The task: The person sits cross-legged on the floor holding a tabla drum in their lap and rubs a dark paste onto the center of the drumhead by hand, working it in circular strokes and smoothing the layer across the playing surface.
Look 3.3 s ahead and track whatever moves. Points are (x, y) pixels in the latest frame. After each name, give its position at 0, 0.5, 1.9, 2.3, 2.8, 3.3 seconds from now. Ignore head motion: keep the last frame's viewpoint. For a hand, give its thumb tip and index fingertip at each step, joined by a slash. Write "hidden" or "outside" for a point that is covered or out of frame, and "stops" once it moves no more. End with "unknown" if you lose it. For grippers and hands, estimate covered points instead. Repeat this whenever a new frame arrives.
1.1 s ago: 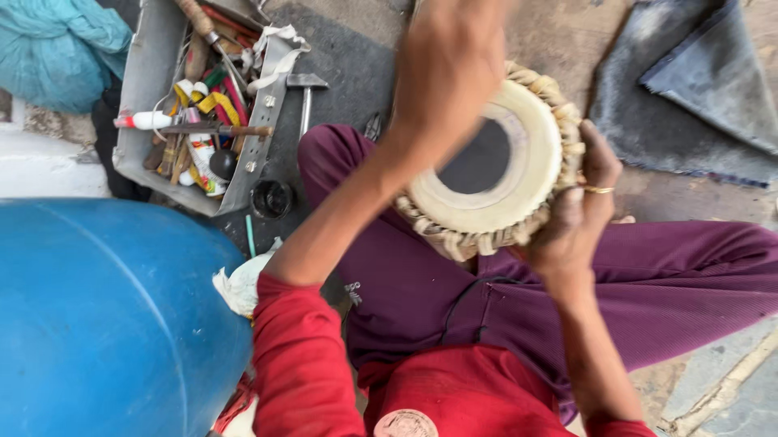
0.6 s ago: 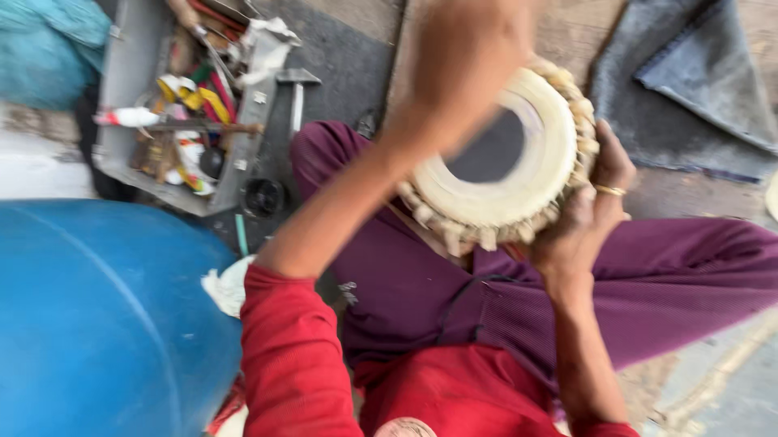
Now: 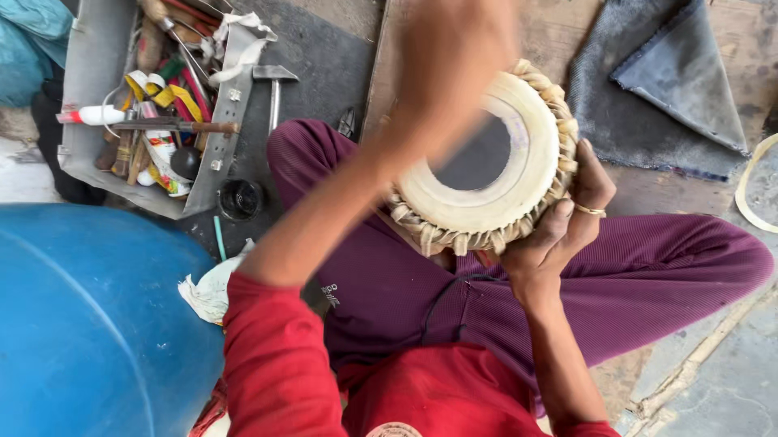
tabla drum with cream head and black center: (472, 152) (464, 134) (485, 132) (470, 134) (469, 138) (463, 109)
left hand: (577, 112)/(558, 107) (535, 77)/(517, 73) (580, 138)/(570, 127) (546, 128)/(535, 118) (512, 120)/(501, 110) (551, 189)/(545, 176)
right hand: (557, 186)/(573, 138) (557, 181)/(573, 130) (564, 182)/(579, 160) (548, 219)/(572, 163) (537, 212)/(567, 164) (542, 167)/(572, 137)

